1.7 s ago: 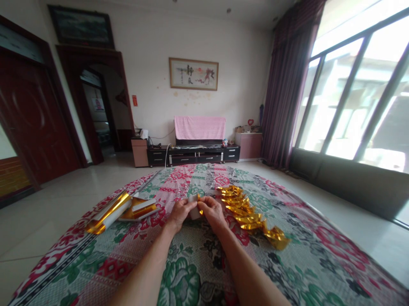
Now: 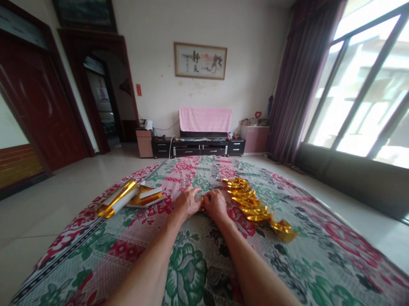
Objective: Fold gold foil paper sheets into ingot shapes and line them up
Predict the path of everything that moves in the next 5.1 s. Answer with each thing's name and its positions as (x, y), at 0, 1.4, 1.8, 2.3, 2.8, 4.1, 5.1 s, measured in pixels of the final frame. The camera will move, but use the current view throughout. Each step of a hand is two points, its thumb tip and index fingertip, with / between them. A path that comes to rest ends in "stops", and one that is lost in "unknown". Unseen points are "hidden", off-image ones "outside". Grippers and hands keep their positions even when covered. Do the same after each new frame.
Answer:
left hand: (201, 202)/(201, 191) (201, 202)/(206, 200) (201, 202)/(206, 200) (204, 206)/(205, 199) (205, 210)/(206, 200) (206, 211)/(204, 196) (201, 206)/(205, 201)

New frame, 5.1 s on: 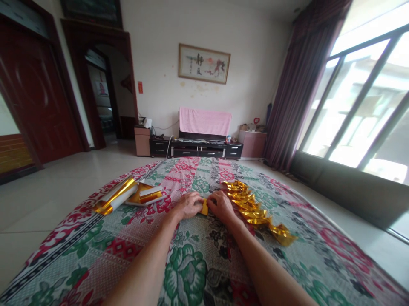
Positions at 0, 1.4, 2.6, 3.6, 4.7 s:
left hand: (200, 207)/(205, 203) (193, 201)/(198, 198) (192, 207)/(202, 198) (197, 207)/(201, 208) (198, 206)/(203, 209)
right hand: (210, 201)/(208, 202) (204, 207)/(203, 208) (205, 207)/(205, 207) (208, 207)/(205, 207) (203, 205)/(207, 209)

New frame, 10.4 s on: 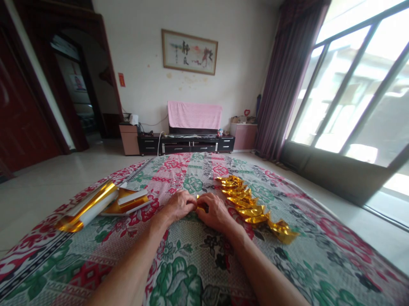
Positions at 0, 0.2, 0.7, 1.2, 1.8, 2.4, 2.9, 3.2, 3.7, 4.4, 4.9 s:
left hand: (194, 206)/(196, 208) (194, 206)/(197, 209) (194, 206)/(197, 207) (194, 205)/(197, 206) (191, 202)/(195, 203) (191, 196)/(196, 193) (192, 193)/(195, 192) (190, 196)/(195, 192) (188, 200)/(194, 200) (186, 202)/(191, 203) (185, 206)/(192, 206)

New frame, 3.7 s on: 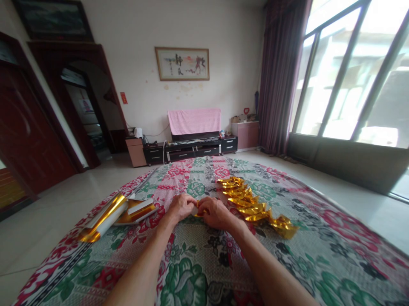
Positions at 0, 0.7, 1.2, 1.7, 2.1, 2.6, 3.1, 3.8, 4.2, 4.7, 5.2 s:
right hand: (206, 215)/(199, 217) (208, 212)/(200, 216) (206, 212)/(201, 215) (206, 212)/(198, 210) (199, 212)/(198, 209) (200, 211)/(198, 210) (199, 211)/(197, 210) (198, 212)/(195, 215) (198, 212)/(195, 215) (197, 215)/(195, 213) (205, 213)/(196, 209)

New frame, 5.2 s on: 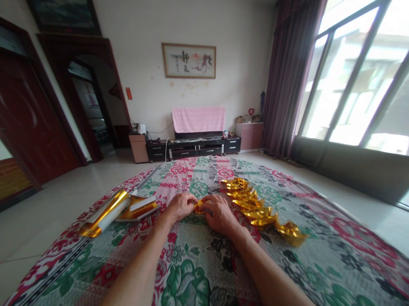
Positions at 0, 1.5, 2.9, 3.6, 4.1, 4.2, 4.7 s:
left hand: (192, 205)/(198, 204) (196, 211)/(197, 209) (192, 213)/(197, 209) (192, 213)/(197, 210) (192, 213)/(197, 209) (192, 213)/(197, 209) (192, 212)/(196, 215)
right hand: (209, 214)/(199, 210) (201, 209)/(201, 213) stops

